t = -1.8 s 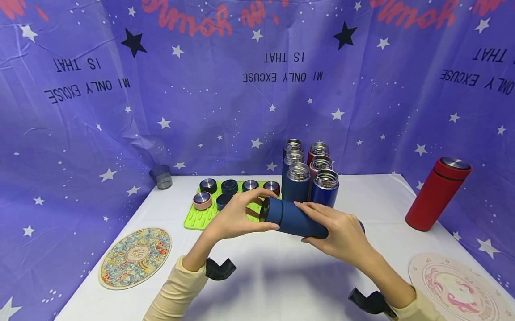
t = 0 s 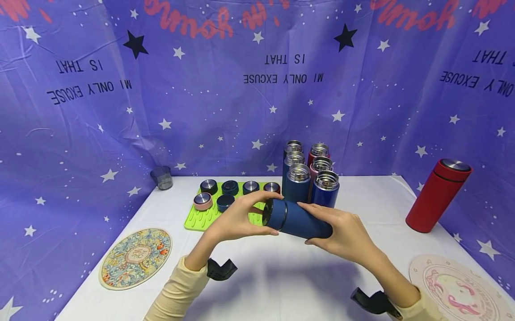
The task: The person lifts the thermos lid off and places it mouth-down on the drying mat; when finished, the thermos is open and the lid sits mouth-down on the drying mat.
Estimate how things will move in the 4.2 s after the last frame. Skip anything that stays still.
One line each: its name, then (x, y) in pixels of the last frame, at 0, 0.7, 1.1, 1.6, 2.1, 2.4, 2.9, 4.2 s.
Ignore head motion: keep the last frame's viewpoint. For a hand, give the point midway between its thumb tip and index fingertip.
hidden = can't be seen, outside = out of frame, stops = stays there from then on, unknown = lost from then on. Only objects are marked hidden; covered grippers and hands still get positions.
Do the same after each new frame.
dark blue thermos body: (319, 226) (320, 227) (319, 234) (319, 228) (321, 228) (321, 226) (321, 220) (368, 181)
dark blue thermos lid: (274, 214) (274, 211) (274, 219) (273, 215) (276, 214) (274, 210) (267, 202) (246, 201)
left hand: (279, 216) (278, 214) (277, 223) (277, 217) (275, 216) (274, 211) (268, 204) (250, 201)
right hand: (302, 226) (302, 226) (301, 230) (301, 227) (303, 227) (305, 225) (315, 218) (372, 171)

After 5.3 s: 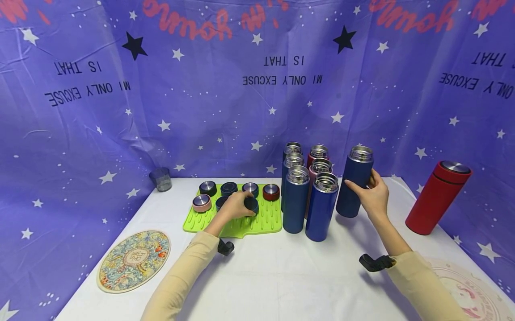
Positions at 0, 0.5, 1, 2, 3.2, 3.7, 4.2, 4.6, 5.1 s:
red thermos lid with steel top: (453, 172) (453, 172) (453, 172) (453, 172) (453, 172) (453, 172) (453, 172) (454, 171) (445, 163)
left hand: (253, 206) (248, 205) (233, 217) (220, 229) (221, 230) (221, 230) (221, 230) (222, 229) (235, 217)
right hand: (358, 173) (354, 175) (349, 173) (352, 179) (452, 191) (453, 192) (442, 191) (445, 190) (435, 188)

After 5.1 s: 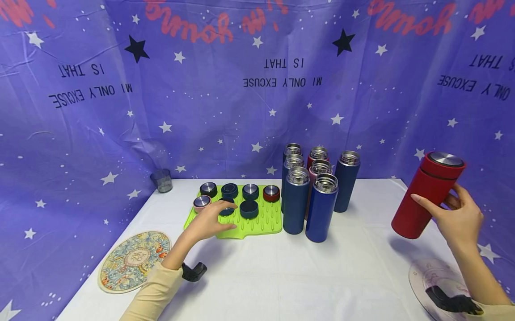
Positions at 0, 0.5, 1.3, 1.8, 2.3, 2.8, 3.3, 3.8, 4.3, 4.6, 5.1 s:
red thermos body: (422, 203) (385, 220) (314, 231) (309, 237) (309, 238) (316, 239) (315, 234) (319, 236) (315, 230) (315, 230) (318, 234)
red thermos lid with steel top: (443, 164) (395, 177) (301, 191) (275, 210) (271, 218) (272, 219) (270, 214) (272, 219) (270, 212) (271, 214) (272, 217)
left hand: (235, 218) (253, 206) (272, 200) (278, 212) (276, 223) (274, 223) (272, 217) (274, 222) (273, 215) (277, 217) (276, 221)
right hand: (434, 189) (390, 203) (309, 215) (291, 228) (290, 232) (293, 231) stops

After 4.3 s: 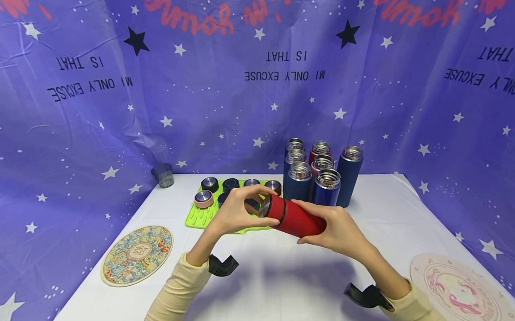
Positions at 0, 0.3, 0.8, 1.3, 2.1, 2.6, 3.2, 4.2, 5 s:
red thermos body: (317, 226) (318, 226) (320, 231) (320, 225) (319, 225) (322, 231) (319, 225) (327, 221) (365, 202)
red thermos lid with steel top: (272, 209) (272, 210) (274, 214) (272, 208) (274, 208) (275, 213) (274, 209) (264, 197) (265, 195)
left hand: (275, 211) (278, 213) (278, 217) (278, 211) (275, 210) (276, 215) (274, 209) (264, 197) (268, 197)
right hand: (295, 225) (296, 225) (296, 225) (295, 224) (297, 223) (298, 224) (298, 223) (315, 213) (366, 192)

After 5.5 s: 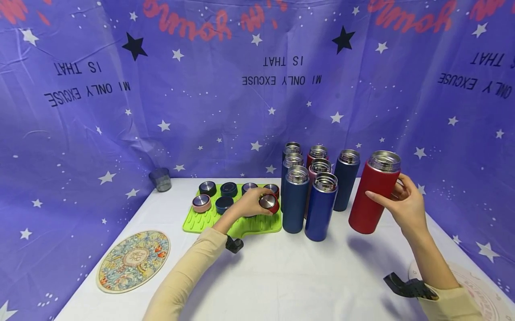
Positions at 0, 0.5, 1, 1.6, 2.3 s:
red thermos body: (373, 194) (370, 192) (365, 192) (351, 198) (349, 199)
left hand: (272, 205) (274, 209) (273, 205) (261, 206) (259, 206)
right hand: (377, 183) (375, 181) (370, 183) (354, 190) (354, 189)

